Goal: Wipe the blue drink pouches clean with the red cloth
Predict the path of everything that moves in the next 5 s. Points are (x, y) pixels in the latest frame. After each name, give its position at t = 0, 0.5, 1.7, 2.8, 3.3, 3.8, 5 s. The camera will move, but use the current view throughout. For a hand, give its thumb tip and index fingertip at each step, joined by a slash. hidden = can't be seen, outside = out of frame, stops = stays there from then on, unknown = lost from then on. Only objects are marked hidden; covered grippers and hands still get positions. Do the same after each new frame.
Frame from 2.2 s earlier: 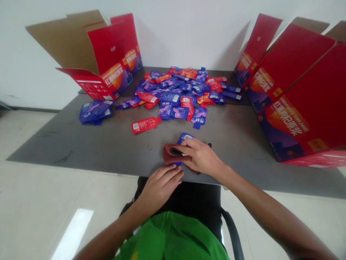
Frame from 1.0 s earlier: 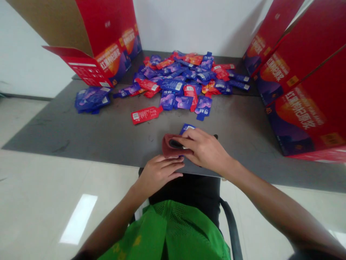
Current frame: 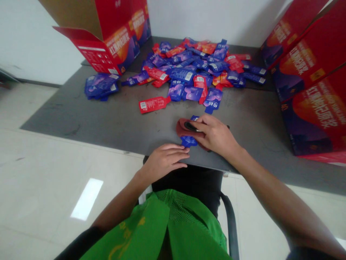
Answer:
red cloth with black trim: (186, 128) (190, 120) (184, 129) (191, 114) (189, 120) (182, 131) (189, 123)
blue drink pouch: (190, 136) (192, 133) (190, 135) (192, 131) (191, 135) (193, 124) (191, 134)
right hand: (191, 133)/(188, 124) (194, 125)/(192, 116) (189, 132)/(186, 123) (197, 122)/(193, 111) (195, 127)/(192, 116) (191, 135)/(186, 125) (192, 128)/(189, 119)

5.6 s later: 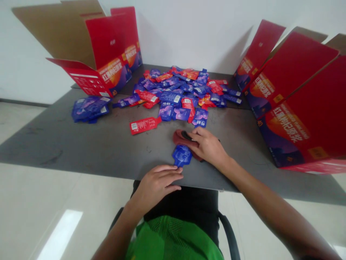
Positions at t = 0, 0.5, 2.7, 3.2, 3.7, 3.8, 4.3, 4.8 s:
red cloth with black trim: (183, 138) (208, 118) (213, 120) (214, 119) (217, 118) (219, 116) (221, 116) (222, 115)
blue drink pouch: (183, 152) (187, 149) hidden (97, 100) (91, 104) stops
blue drink pouch: (171, 97) (171, 97) (171, 97) (171, 97) (171, 97) (171, 97) (170, 101) (188, 142)
left hand: (180, 189)/(184, 178) (195, 165)/(190, 147) unknown
right hand: (187, 144)/(183, 137) (209, 123)/(210, 119) (212, 123)/(214, 120) (213, 122)/(214, 119) (216, 119)/(218, 119) (217, 119)/(220, 120) (220, 117)/(222, 119) (221, 117)/(222, 118)

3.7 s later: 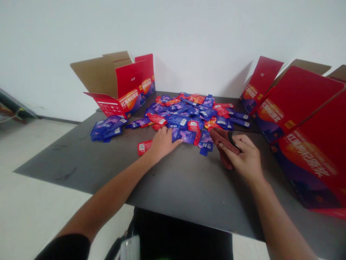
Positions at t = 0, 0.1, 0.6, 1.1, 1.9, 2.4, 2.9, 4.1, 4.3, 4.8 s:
red cloth with black trim: (223, 143) (225, 142) (227, 142) (228, 141) (222, 144) (188, 174) (191, 169) (195, 166) (191, 169) (180, 189)
blue drink pouch: (178, 121) (178, 121) (177, 124) (192, 168) (193, 183) (189, 192) (190, 188) (191, 187) (190, 189) (193, 178)
left hand: (182, 139)/(173, 130) (181, 140)/(172, 130) (171, 131)/(171, 124) (185, 162)/(188, 154) (193, 220)/(196, 206) (191, 225)/(194, 212) stops
right hand: (222, 145)/(224, 145) (223, 144)/(227, 146) (226, 143)/(229, 145) (227, 143)/(229, 143) (222, 145)/(222, 143) (192, 180)/(188, 170) (195, 177)/(191, 166) (197, 176)/(194, 166) (198, 177)/(194, 165) (190, 189)/(185, 177)

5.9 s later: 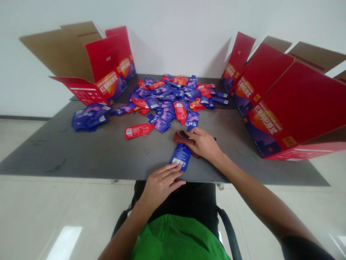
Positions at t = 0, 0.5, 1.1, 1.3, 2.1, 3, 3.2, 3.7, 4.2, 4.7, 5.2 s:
red cloth with black trim: (183, 138) (180, 143) (188, 136) (211, 134) (221, 142) (178, 154) (183, 137) (186, 136) (185, 135) stops
blue drink pouch: (181, 155) (180, 158) (182, 154) (184, 154) (183, 148) (186, 148) (186, 150) (186, 151) (186, 151) (186, 153) (186, 154)
left hand: (184, 183)/(184, 174) (184, 183)/(183, 174) (184, 183)/(184, 174) (184, 163)/(183, 160) (194, 143)/(193, 140) (188, 183)/(190, 172) (189, 183)/(190, 171) (190, 183)/(191, 171) (190, 183)/(191, 174) stops
right hand: (184, 143)/(183, 136) (183, 146)/(180, 138) (191, 140)/(189, 133) (210, 136)/(210, 132) (220, 145)/(222, 141) (188, 155)/(183, 148) (186, 142)/(183, 134) stops

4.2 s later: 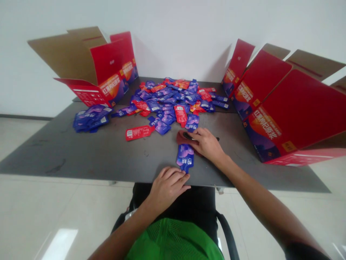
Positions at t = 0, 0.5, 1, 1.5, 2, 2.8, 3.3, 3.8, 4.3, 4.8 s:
red cloth with black trim: (185, 138) (185, 137) (184, 137) (181, 140) (179, 142) (178, 155) (213, 133) stops
blue drink pouch: (185, 154) (185, 156) (185, 157) (185, 158) (185, 159) (184, 162) (186, 154) (186, 147) (142, 126) (94, 113)
left hand: (190, 187)/(190, 177) (189, 187)/(190, 178) (189, 187)/(189, 179) (189, 187)/(189, 179) (190, 187)/(189, 179) (189, 187)/(189, 179) (197, 170)/(193, 156) (193, 157)/(188, 153) (140, 127)/(142, 132) (91, 109)/(92, 109)
right hand: (188, 144)/(185, 137) (188, 144)/(184, 136) (188, 144)/(184, 136) (186, 146)/(183, 137) (185, 147)/(181, 138) (183, 158)/(179, 150) (214, 134)/(215, 130) (215, 132)/(217, 128) (216, 133)/(217, 130) (213, 134)/(216, 131)

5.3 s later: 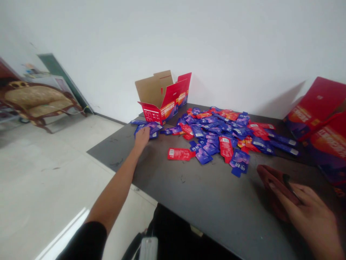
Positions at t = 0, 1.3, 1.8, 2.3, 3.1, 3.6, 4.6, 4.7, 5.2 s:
red cloth with black trim: (276, 188) (265, 187) (265, 189) (265, 189) (270, 190) (272, 189) (214, 209) (210, 211) (212, 203)
blue drink pouch: hidden (140, 119) (153, 127) (153, 128) (151, 131) stops
blue drink pouch: (203, 155) (203, 155) (203, 155) (203, 155) (208, 152) (203, 163) (219, 202) (220, 200) (217, 215)
right hand: (276, 189)/(278, 186) (268, 190)/(268, 185) (269, 191)/(267, 184) (268, 191)/(266, 184) (271, 191)/(267, 183) (273, 191)/(270, 183) (228, 218)/(222, 203) (220, 215)/(213, 200) (220, 211)/(215, 196)

